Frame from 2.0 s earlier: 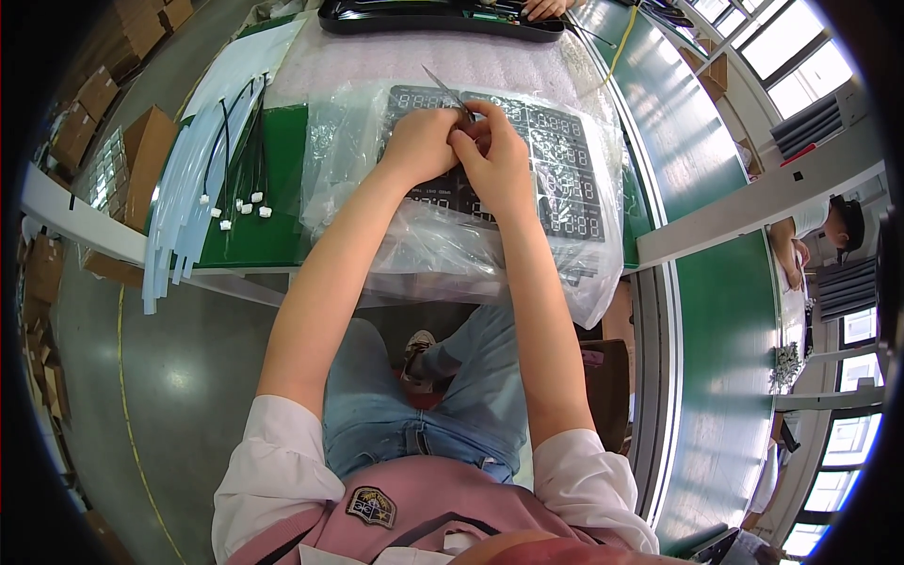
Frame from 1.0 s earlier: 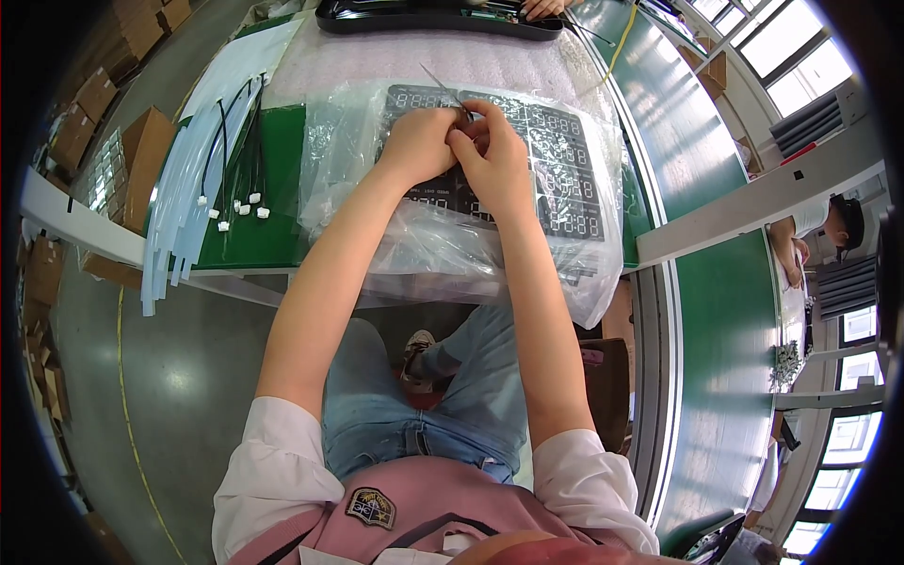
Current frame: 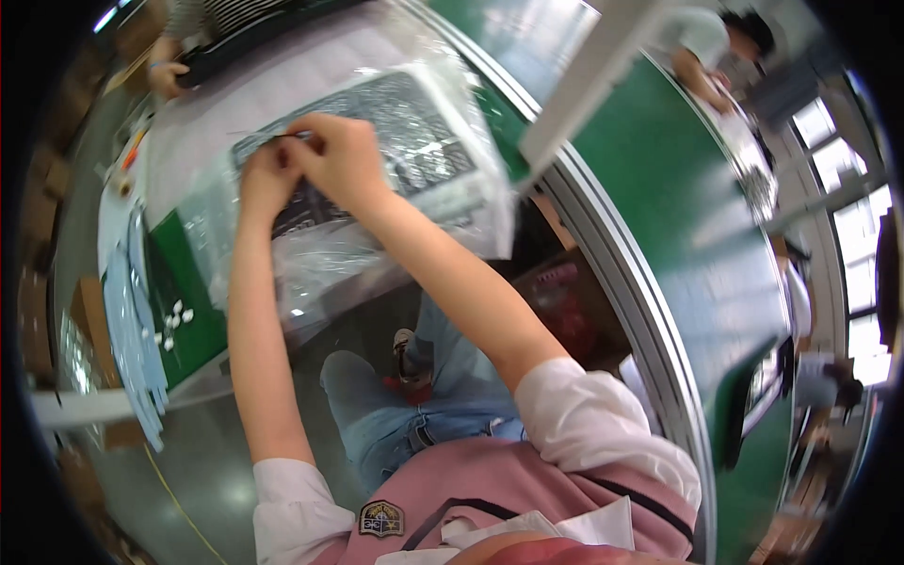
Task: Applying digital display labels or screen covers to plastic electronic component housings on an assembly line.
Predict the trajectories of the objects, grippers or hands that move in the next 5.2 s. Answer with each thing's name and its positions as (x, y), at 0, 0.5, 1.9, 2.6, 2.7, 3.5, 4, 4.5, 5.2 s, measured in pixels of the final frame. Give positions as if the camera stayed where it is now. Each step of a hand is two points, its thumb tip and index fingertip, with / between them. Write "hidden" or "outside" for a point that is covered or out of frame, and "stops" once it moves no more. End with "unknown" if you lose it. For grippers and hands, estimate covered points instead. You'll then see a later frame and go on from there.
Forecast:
black digit display label: (268, 136) (770, 243) (695, 171) (491, 94) (499, 82) (399, 249) (390, 256) stops
black plastic console housing: (759, 395) (759, 395) (389, 338) (318, 306) (317, 304) (302, 319) (291, 322) (286, 323) (274, 315)
left hand: (303, 150)/(292, 151) (300, 139)/(291, 141) (164, 358)/(163, 331) (352, 198)/(322, 191) (348, 194)/(321, 191) (319, 177)/(310, 205) (317, 173)/(300, 222) stops
right hand: (292, 140)/(294, 129) (718, 300)/(765, 282) (653, 237)/(688, 190) (511, 150)/(517, 109) (517, 153)/(527, 116) (423, 214)/(424, 202) (408, 224)/(411, 204) (405, 223)/(409, 204) (408, 228)/(408, 212)

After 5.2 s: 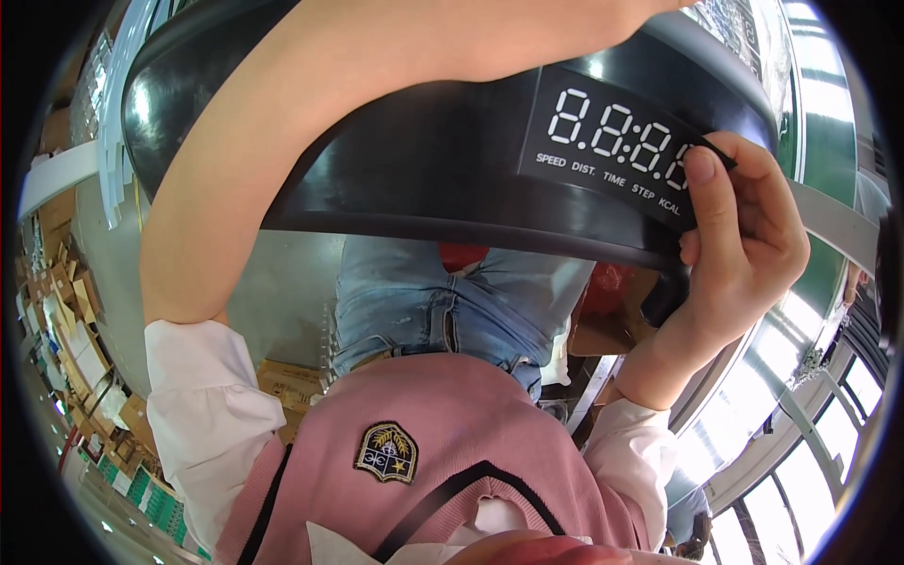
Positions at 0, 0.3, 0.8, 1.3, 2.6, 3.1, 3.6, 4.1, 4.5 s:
black plastic console housing: (441, 141) (467, 132) (521, 119) (642, 109) (691, 451) (757, 483) hidden hidden hidden
clear plastic bag of label sheets: outside outside outside outside outside outside outside (581, 1) (582, 4)
right hand: (693, 148)/(702, 128) (689, 152)/(698, 134) (681, 144)/(697, 140) (681, 117)/(729, 101) (698, 538)/(732, 510) (763, 449)/(786, 464) (700, 246)/(711, 231) (616, 125)/(647, 109) (626, 142)/(650, 132)

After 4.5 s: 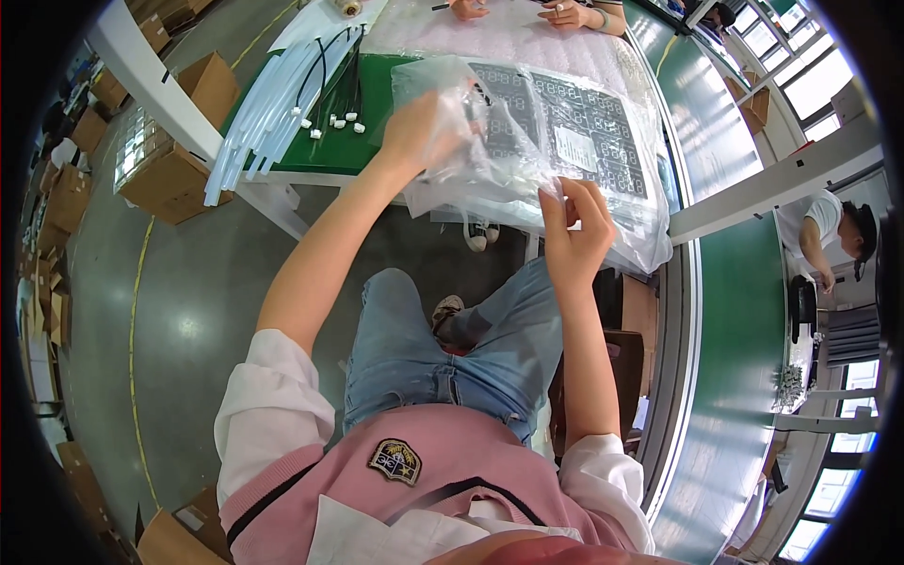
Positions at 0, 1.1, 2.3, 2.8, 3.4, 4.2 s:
clear plastic bag of label sheets: (534, 153) (539, 161) (538, 178) stops
sheet of black display labels: (544, 130) (259, 81) (553, 140) (558, 137) (564, 146) (564, 146)
black digit display label: hidden hidden (487, 160) (482, 156) (567, 249) (710, 373)
left hand: (479, 130)/(461, 114) (132, 132)/(128, 111) (461, 169)/(465, 129) (465, 144)/(470, 130) (560, 258)/(558, 235) (575, 265)/(590, 250)
right hand: (546, 193)/(555, 187) (552, 196)/(571, 172) (496, 172)/(505, 125) (485, 144)/(480, 133) (598, 267)/(623, 244) (708, 410)/(716, 409)

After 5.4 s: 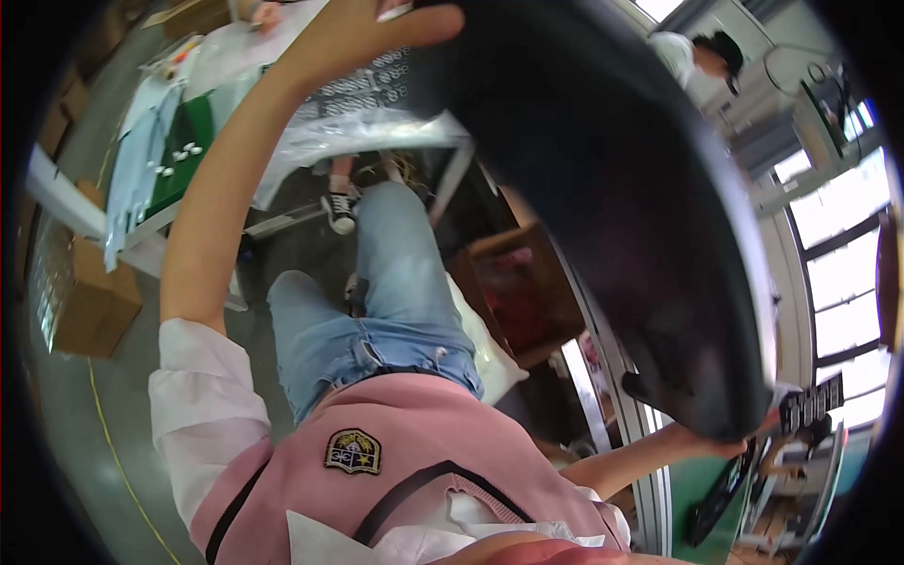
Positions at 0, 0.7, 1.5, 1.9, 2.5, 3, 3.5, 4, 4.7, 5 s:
black digit display label: (811, 403) (399, 22) (395, 65) (404, 65) (355, 145) stops
black plastic console housing: (621, 198) (272, 135) (272, 111) (274, 113) (268, 150) (268, 145) (269, 144) (268, 140) (269, 147) (269, 147)
left hand: outside (178, 151)/(152, 146) (352, 104)/(333, 77) (333, 116)/(351, 68) (325, 80)/(332, 85) stops
right hand: (747, 453)/(776, 421) (390, 80)/(415, 43) (424, 77)/(423, 75) (434, 84)/(427, 87) (380, 132)/(382, 138) (376, 136)/(381, 138) stops

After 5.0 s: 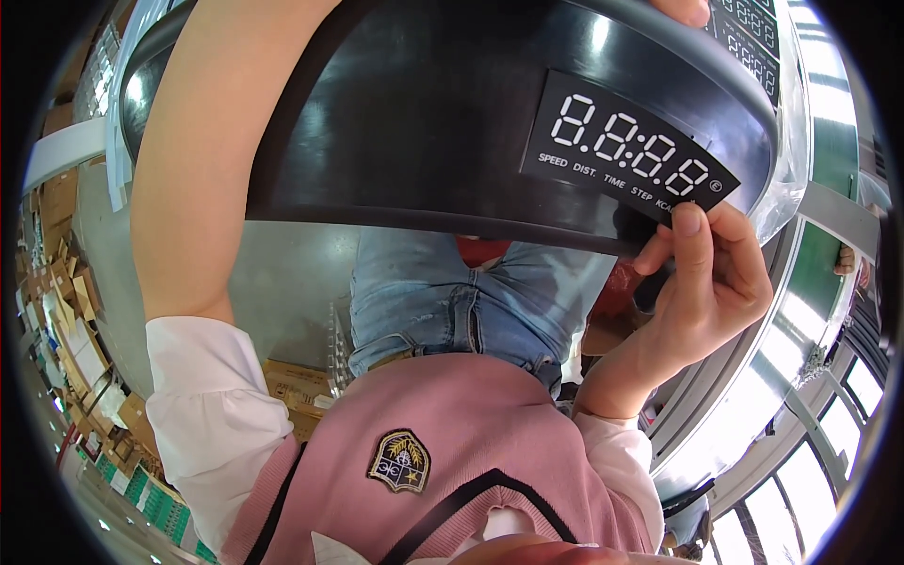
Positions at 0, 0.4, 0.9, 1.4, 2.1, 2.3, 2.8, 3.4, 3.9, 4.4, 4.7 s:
black digit display label: (627, 150) (625, 150) (620, 152) (620, 146) (637, 170) (620, 149) (619, 154) (593, 120) hidden hidden hidden
black plastic console housing: (445, 116) (450, 112) (483, 107) (507, 113) (541, 117) (527, 119) (574, 131) (563, 115) (610, 483) (792, 447) (809, 353)
left hand: (707, 21)/(675, 15) (712, 22)/(680, 13) (726, 58)/(694, 20) (606, 132)/(680, 38) (577, 137)/(692, 45) (597, 148)/(688, 40) (539, 137)/(720, 57) (598, 116)/outside (579, 506)/(705, 553) (645, 484)/(652, 500) (487, 218)/(475, 203)
right hand: (681, 201)/(687, 202) (681, 200)/(683, 202) (675, 200)/(680, 204) (669, 196)/(676, 209) (682, 220)/(692, 257) (670, 194)/(684, 224) (665, 184)/(682, 223) (722, 119)/(758, 146) (714, 483)/(798, 425) (750, 504)/(755, 524) (800, 297)/(819, 299)

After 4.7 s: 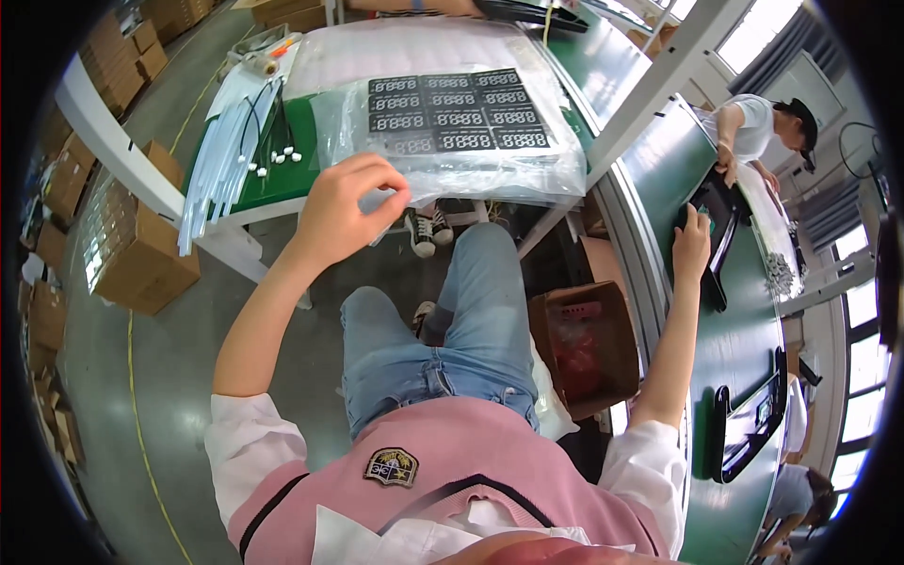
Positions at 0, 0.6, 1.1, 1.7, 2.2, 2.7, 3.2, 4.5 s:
black plastic console housing: (715, 233) (711, 186) (711, 186) hidden hidden hidden hidden hidden
black digit display label: (465, 140) (465, 140) (453, 126) (760, 410) (754, 340) (717, 218) (566, 150) (467, 163)
black plastic console housing: (749, 420) (749, 420) (749, 420) (750, 368) (736, 341) (523, 175) (402, 161) (394, 162)
left hand: (400, 198)/(395, 194) (424, 142)/(414, 113) (424, 149)/(412, 122) (429, 121)/(429, 104) (637, 294)/(668, 273) (265, 178)/(256, 160) (415, 148)/(395, 103) (451, 104)/(421, 125)
right hand: (680, 219)/(690, 203) (435, 136)/(422, 115) (463, 123)/(462, 115) (716, 409)/(755, 403) (674, 341)/(772, 317) (642, 267)/(705, 239) (527, 219)/(565, 171) (502, 169)/(505, 166)

